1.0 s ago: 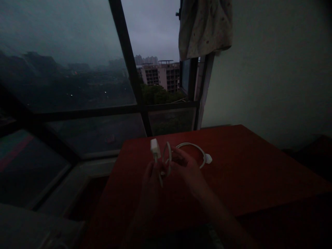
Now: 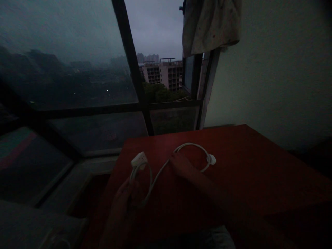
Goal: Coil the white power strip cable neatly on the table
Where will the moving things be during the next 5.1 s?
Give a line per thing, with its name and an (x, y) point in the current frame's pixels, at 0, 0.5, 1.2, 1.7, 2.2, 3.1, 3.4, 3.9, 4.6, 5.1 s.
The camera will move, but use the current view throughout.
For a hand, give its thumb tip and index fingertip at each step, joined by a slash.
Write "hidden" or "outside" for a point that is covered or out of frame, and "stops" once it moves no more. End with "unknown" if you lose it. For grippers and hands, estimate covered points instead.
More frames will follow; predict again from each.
white power strip with cable: (158, 169) (147, 176) (160, 155) (157, 165) (157, 171) (164, 167) (168, 159) (161, 162) (152, 180) (159, 178)
left hand: (136, 178)/(139, 175) (117, 187)/(116, 198) (151, 162)/(151, 164) (132, 173)/(130, 174) (119, 186)/(119, 190) (136, 171)/(134, 175) (150, 155)/(150, 161) (155, 165)/(155, 170) (140, 184)/(138, 182) (150, 182)/(149, 181)
right hand: (175, 162)/(170, 159) (176, 147)/(175, 148) (154, 174)/(147, 168) (148, 213)/(142, 209) (179, 177)/(176, 176) (190, 124)/(188, 130) (175, 137)/(170, 138) (156, 185)/(152, 175) (176, 166)/(174, 164) (165, 164)/(158, 164)

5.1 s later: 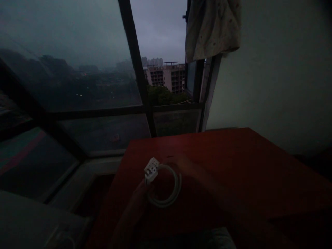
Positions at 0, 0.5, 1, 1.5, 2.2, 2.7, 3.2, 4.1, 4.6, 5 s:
white power strip with cable: (161, 180) (165, 180) (164, 184) (165, 182) (171, 183) (176, 186) (175, 187) (175, 187) (175, 187) (173, 185)
left hand: (153, 183)/(152, 182) (158, 181)/(158, 176) (153, 182)/(148, 171) (155, 177)/(148, 166) (161, 175)/(162, 162) (166, 178)/(168, 165) (165, 178)/(168, 165) (164, 176)/(160, 167) (161, 185)/(160, 176) (160, 184)/(159, 177)
right hand: (167, 166)/(161, 165) (170, 170)/(162, 164) (163, 174)/(157, 169) (163, 161)/(159, 159) (169, 159)/(171, 164) unknown

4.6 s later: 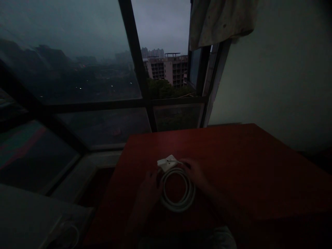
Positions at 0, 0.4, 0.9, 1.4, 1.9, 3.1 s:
white power strip with cable: (175, 182) (173, 181) (173, 181) (172, 180) (173, 181) (200, 155)
left hand: (161, 180)/(160, 171) (160, 179)/(159, 172) (159, 184)/(158, 181) (162, 187)/(158, 182) (162, 187)/(158, 180) (194, 160)/(189, 157)
right hand: (182, 164)/(178, 161) (179, 168)/(174, 165) (181, 172)/(174, 168) (184, 178)/(185, 178) (188, 174)/(185, 171) (210, 156)/(208, 151)

